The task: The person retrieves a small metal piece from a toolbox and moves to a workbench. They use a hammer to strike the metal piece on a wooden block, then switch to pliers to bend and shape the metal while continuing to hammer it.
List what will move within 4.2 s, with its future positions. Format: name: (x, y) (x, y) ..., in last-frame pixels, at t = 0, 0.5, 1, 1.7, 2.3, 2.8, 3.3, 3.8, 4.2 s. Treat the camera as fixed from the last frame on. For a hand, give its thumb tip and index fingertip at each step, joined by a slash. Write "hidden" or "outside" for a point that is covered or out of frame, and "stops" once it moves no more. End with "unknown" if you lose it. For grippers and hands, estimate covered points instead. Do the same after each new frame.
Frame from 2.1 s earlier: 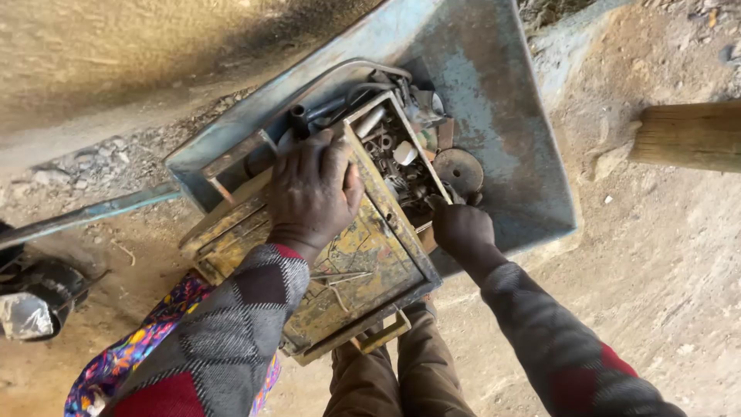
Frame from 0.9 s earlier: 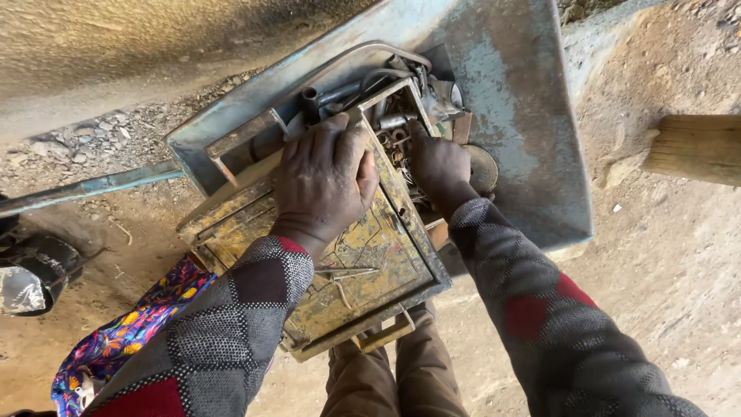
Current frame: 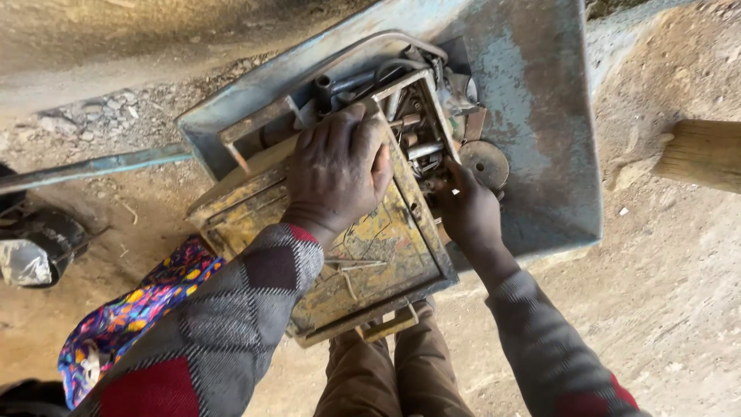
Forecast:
bent nail: (359, 264) (347, 266) (367, 310) (400, 383) outside outside outside hidden hidden
long straight nail: (350, 286) (350, 286) (365, 318) (393, 374) outside outside outside hidden hidden
left hand: (388, 140)/(379, 123) (383, 147)/(376, 135) (333, 211)/(335, 187) (347, 411)/(354, 411) outside outside outside outside outside
right hand: (438, 183)/(448, 160) (355, 275)/(357, 253) (368, 274)/(382, 265) (416, 398)/(410, 392) outside outside outside outside outside

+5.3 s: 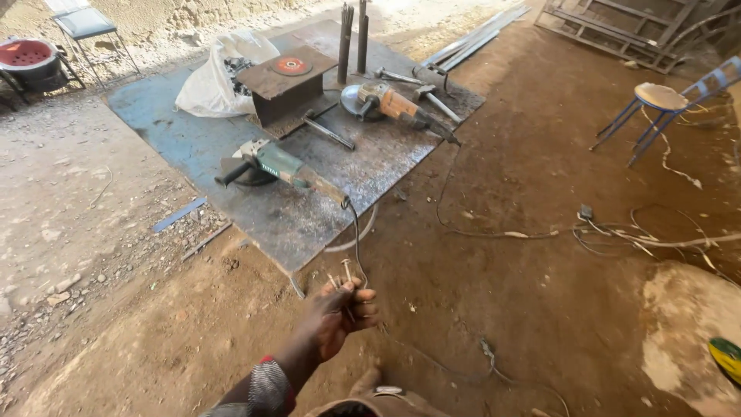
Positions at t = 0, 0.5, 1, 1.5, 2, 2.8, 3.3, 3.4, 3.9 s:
bent nail: (344, 292) (398, 171) (393, 155) (389, 143) (373, 147) (351, 152) (358, 114) hidden hidden
long straight nail: (335, 285) (393, 175) (391, 160) (390, 148) (376, 150) (358, 152) stops
short wide-headed nail: (347, 271) (407, 155) (408, 129) (385, 132) (345, 137) (318, 131) stops
left hand: (350, 281)/(356, 285) (408, 170)/(407, 172) (414, 138)/(412, 143) (392, 139)/(392, 137) (350, 145)/(349, 143) (347, 147)/(349, 151) (354, 110)/(350, 114) (354, 106)/(350, 110) (318, 46)/(316, 46)

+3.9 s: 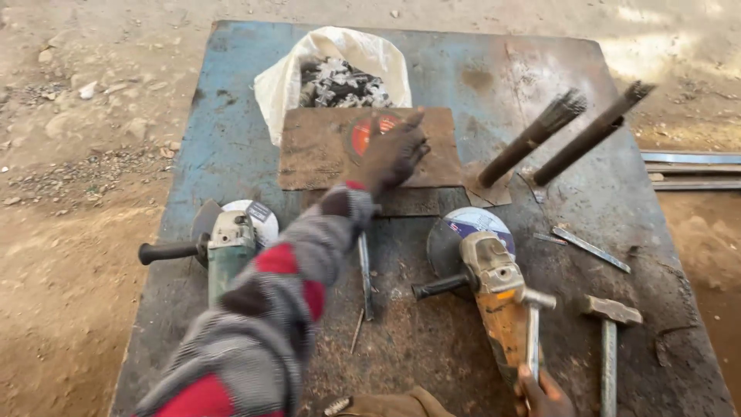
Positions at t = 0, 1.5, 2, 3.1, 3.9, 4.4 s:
bent nail: hidden (427, 152) (415, 166) (411, 186) (395, 158) (393, 159)
ball-peen hammer with steel handle: (534, 334) (513, 354) (493, 312) (455, 219) (454, 238) (459, 255)
red grinding disc: (373, 136) (346, 299) stops
left hand: (423, 150)/(425, 145) (403, 157)/(405, 157) (392, 168)/(405, 198) (405, 188)/(411, 201) (380, 165)/(377, 156) (376, 157)/(368, 160)
right hand: (522, 364)/(517, 383) (511, 392)/(502, 372) (488, 343)/(480, 328) (471, 241)/(464, 216) (465, 258)/(462, 234) (466, 280)/(467, 252)

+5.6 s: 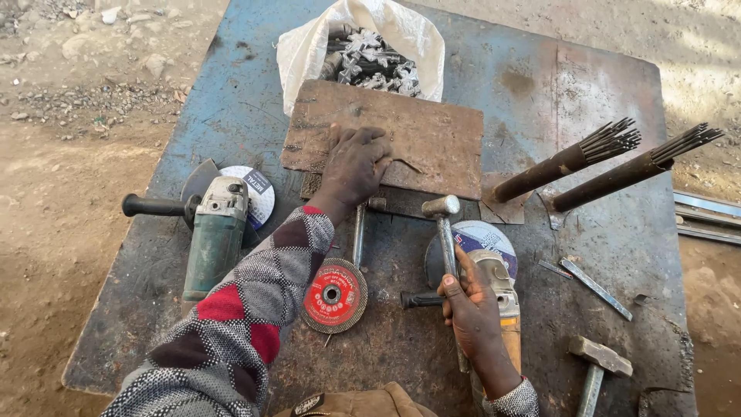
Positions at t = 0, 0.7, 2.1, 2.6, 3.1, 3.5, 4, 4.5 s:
bent nail: (404, 162) (405, 156) (403, 146) (405, 149) stops
ball-peen hammer with steel handle: (447, 246) (452, 231) (438, 167) (451, 149) (458, 165) (451, 196) (461, 171) (446, 157)
right hand: (448, 278)/(457, 246) (452, 265)/(463, 231) (441, 197)/(441, 172) (452, 191)/(452, 160) (460, 204)/(464, 169) (453, 228)/(456, 194) (457, 205)/(465, 173) (441, 195)/(447, 149)

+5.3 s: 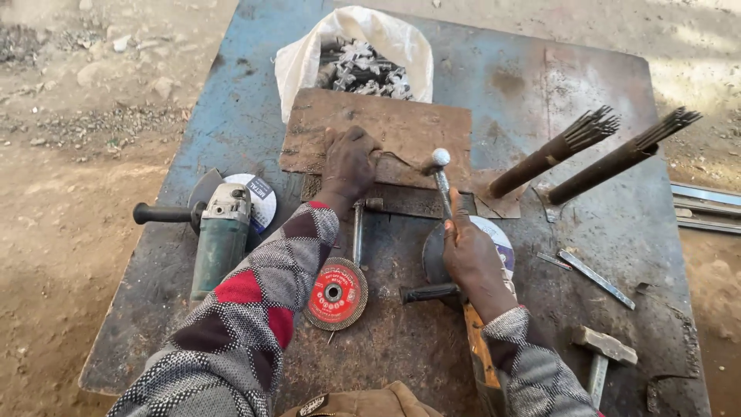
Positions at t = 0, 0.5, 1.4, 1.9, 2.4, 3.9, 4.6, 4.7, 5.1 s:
ball-peen hammer with steel handle: (445, 195) (441, 194) (397, 253) (390, 238) (390, 238) (471, 274) (494, 313) stops
small dark-headed hammer: (358, 234) (358, 234) (358, 234) (358, 234) (358, 234) (452, 283) (474, 321) stops
red grinding disc: (333, 293) (333, 293) (333, 293) (333, 293) (333, 293) (338, 297) (439, 352) (455, 358) (468, 379)
orange angle grinder: (480, 324) (480, 324) (480, 324) (490, 325) (575, 333) (579, 354) stops
left hand: (381, 153)/(377, 153) (375, 158)/(373, 157) (384, 161)/(376, 159) (394, 166)/(378, 159) (393, 170)/(376, 162) (331, 300)/(310, 265) (325, 275)/(321, 249) (319, 281)/(315, 258) (322, 292)/(306, 274)
right hand: (448, 223)/(449, 197) (445, 228)/(443, 214) (392, 279)/(410, 243) (456, 313)/(507, 267) (542, 320)/(592, 295) (444, 308)/(471, 288) (446, 354)/(452, 342) (464, 360)/(469, 351) (478, 381)/(482, 376)

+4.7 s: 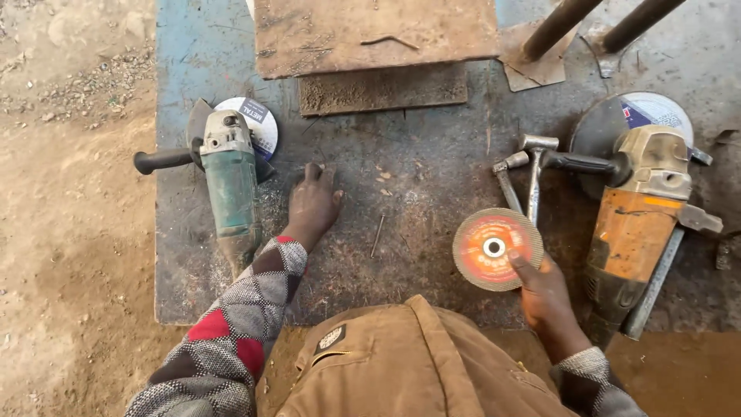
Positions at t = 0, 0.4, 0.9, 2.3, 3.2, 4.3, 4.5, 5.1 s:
long straight nail: (377, 234) (377, 234) (399, 248) (508, 241) hidden (565, 248) stops
short wide-headed nail: hidden hidden hidden (457, 223) (561, 209) stops
ball-peen hammer with steel handle: (535, 185) (535, 185) (535, 185) (535, 185) (535, 185) (534, 201) (540, 216) (530, 195)
red grinding disc: (496, 248) (512, 267) (526, 277) (731, 82) (715, 69) stops
rusty steel I-beam block: (376, 29) (376, 29) (376, 29) (376, 29) (376, 29) (376, 1) (376, 0) (357, 153)
left hand: (341, 195)/(332, 173) (346, 206)/(327, 191) (394, 252)/(377, 251) (490, 238)/(489, 243) (496, 248)/(485, 239) (308, 25)/(312, 47) (325, 21)/(334, 40) (320, 195)/(327, 194)
right hand: (506, 249)/(511, 239) (523, 267)/(527, 262) (536, 281)/(540, 270) (740, 106)/outside (565, 79)/(556, 80) (510, 263)/(514, 250) (522, 269)/(527, 263) (509, 253)/(521, 250)

